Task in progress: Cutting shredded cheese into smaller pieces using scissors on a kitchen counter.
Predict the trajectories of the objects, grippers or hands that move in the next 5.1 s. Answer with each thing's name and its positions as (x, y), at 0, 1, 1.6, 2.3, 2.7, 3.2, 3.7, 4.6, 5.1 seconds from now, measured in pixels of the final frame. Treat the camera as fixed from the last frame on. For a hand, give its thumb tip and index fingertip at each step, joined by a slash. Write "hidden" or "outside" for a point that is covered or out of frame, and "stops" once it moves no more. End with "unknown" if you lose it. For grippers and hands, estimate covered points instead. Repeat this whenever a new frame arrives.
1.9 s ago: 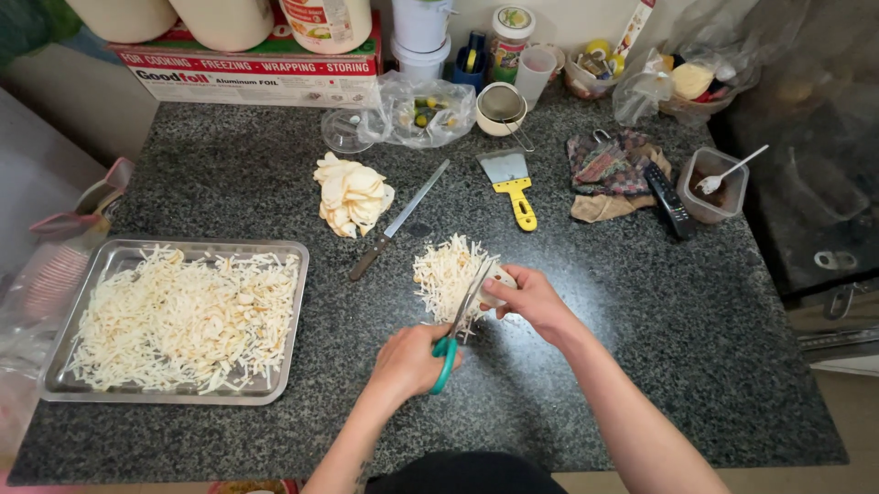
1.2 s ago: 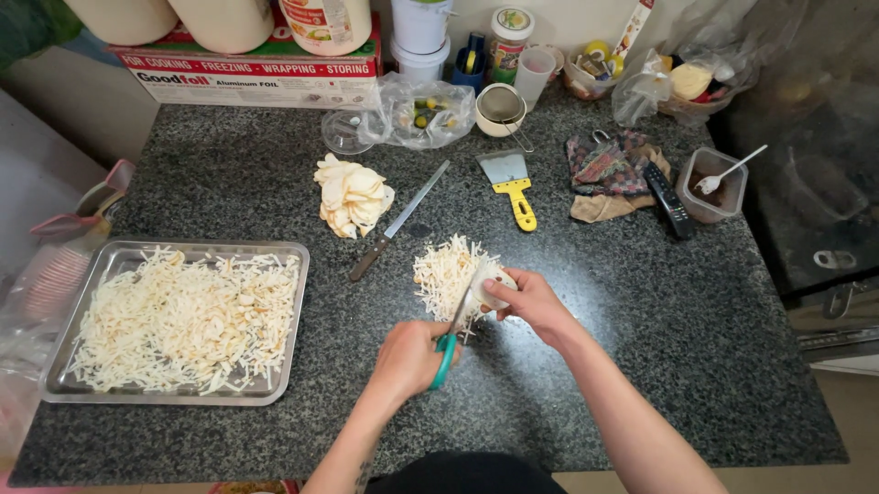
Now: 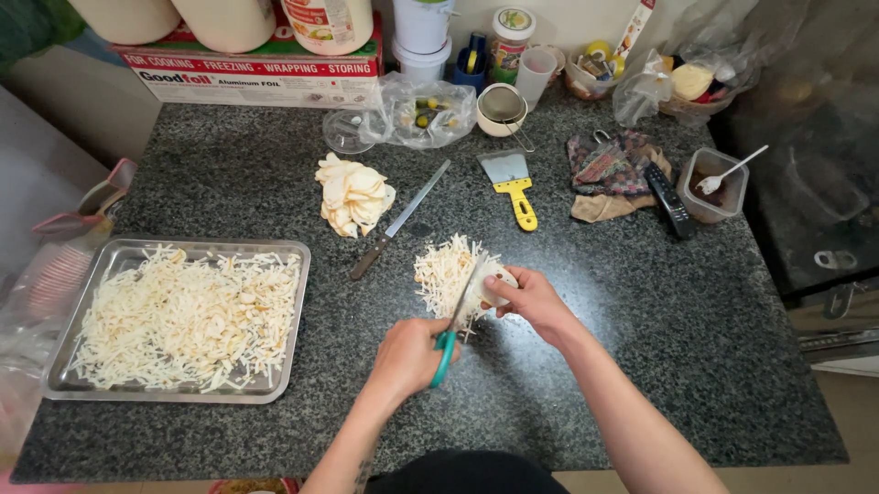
left hand: (458, 349)/(453, 347) (460, 356)/(460, 349) (460, 357)/(456, 335) (460, 357)/(461, 350) (455, 349)/(453, 328) (461, 355)/(458, 333) (458, 356)/(455, 348) (458, 352)/(458, 339) (459, 359)/(455, 339)

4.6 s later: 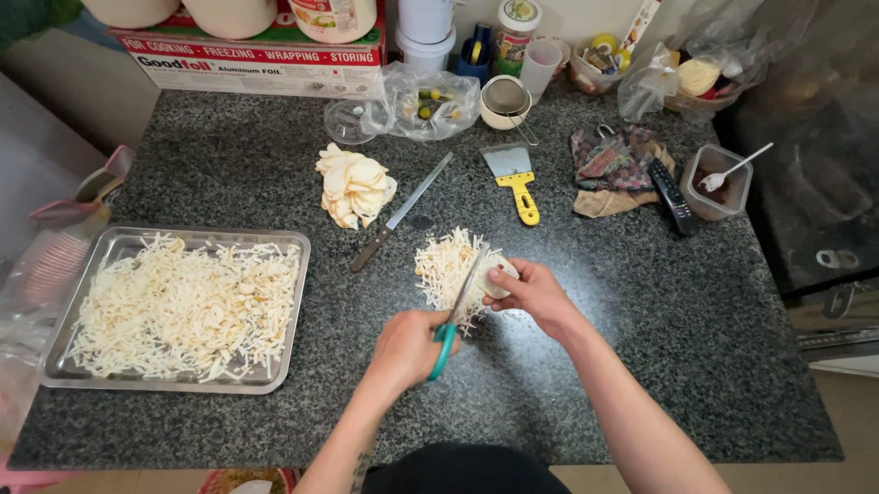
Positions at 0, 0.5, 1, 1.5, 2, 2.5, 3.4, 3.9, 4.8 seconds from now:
left hand: (459, 346)/(459, 333) (460, 352)/(456, 333) (458, 353)/(460, 343) (455, 346)/(452, 320) (459, 353)/(457, 342) (460, 354)/(458, 350) (463, 354)/(456, 328) (460, 352)/(458, 347) (461, 352)/(455, 326)

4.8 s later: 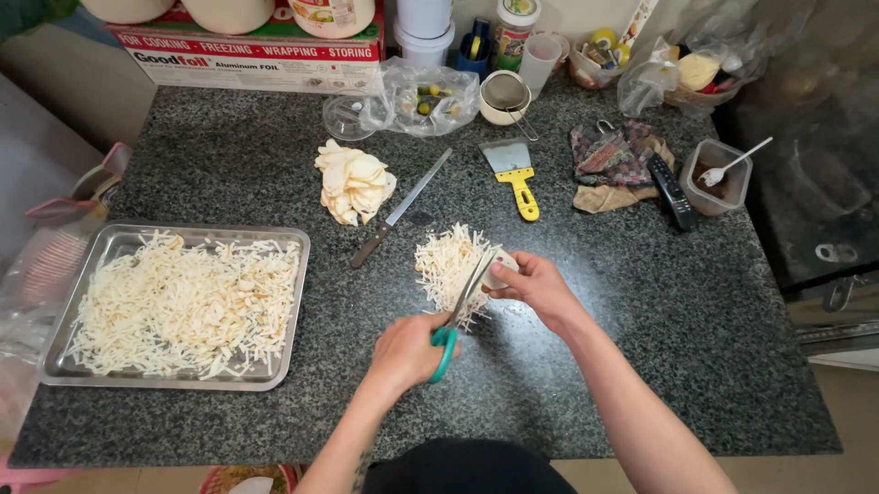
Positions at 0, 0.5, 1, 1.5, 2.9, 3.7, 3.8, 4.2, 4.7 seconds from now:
left hand: (461, 349)/(455, 323) (461, 350)/(458, 342) (461, 350)/(461, 345) (457, 346)/(452, 321) (461, 344)/(464, 329) (462, 349)/(460, 342) (462, 348)/(458, 340) (462, 348)/(461, 344) (457, 338)/(457, 324)

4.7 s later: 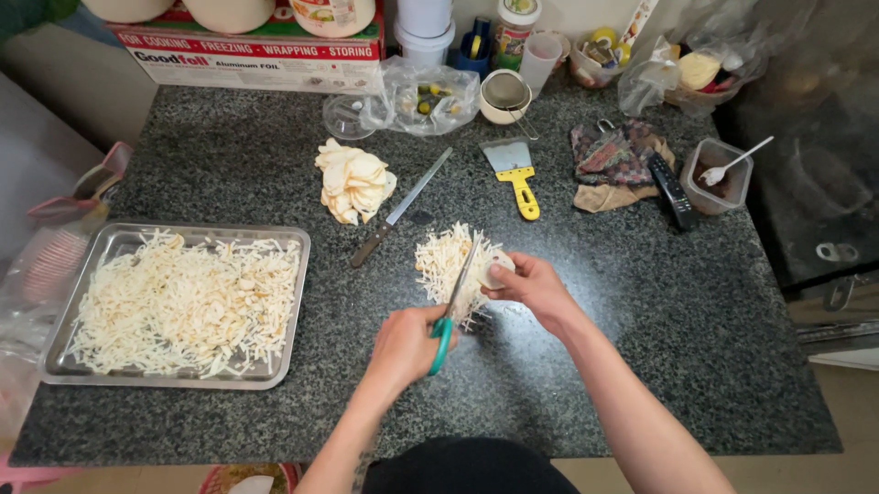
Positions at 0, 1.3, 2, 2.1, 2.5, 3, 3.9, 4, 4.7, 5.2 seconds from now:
left hand: (457, 337)/(457, 323) (462, 347)/(462, 336) (463, 346)/(462, 339) (465, 341)/(463, 327) (460, 351)/(457, 326) (462, 353)/(459, 344) (461, 349)/(458, 328) (462, 348)/(460, 327) (462, 349)/(460, 330) (462, 354)/(459, 344)

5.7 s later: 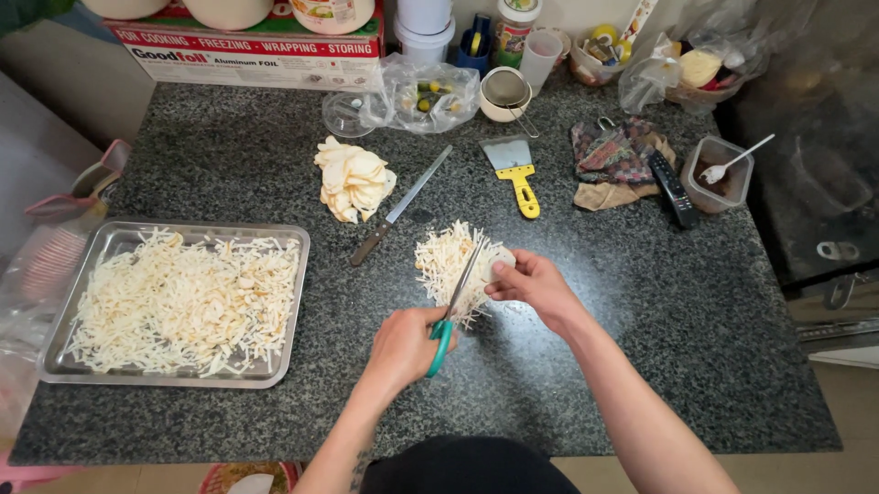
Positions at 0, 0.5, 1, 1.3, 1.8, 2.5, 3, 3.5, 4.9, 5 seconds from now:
left hand: (455, 338)/(457, 319) (464, 348)/(459, 342) (463, 349)/(461, 344) (465, 349)/(460, 349) (460, 346)/(455, 323) (462, 348)/(455, 349) (464, 345)/(459, 347) (463, 348)/(458, 335) (458, 340)/(458, 320) (462, 344)/(456, 321)

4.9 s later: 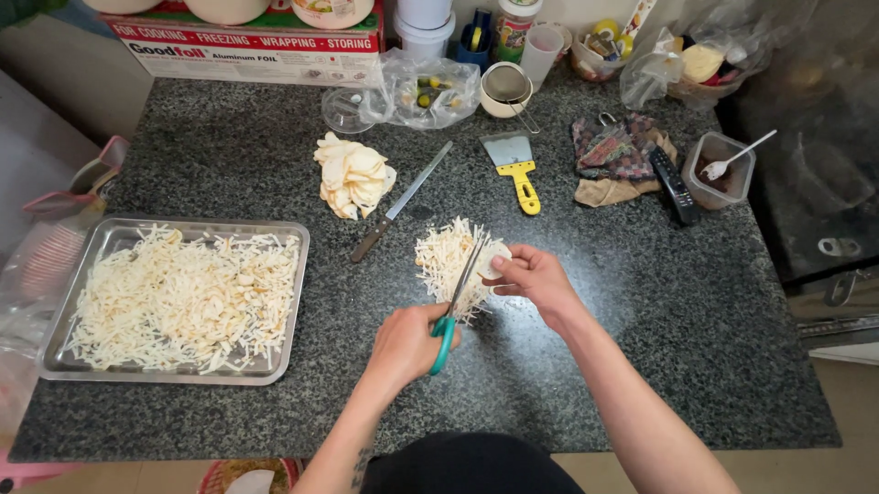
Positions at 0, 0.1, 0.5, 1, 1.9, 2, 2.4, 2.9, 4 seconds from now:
left hand: (459, 336)/(458, 316) (462, 340)/(457, 317) (465, 344)/(462, 327) (464, 346)/(460, 346) (461, 345)/(458, 328) (462, 345)/(457, 331) (464, 344)/(458, 342) stops

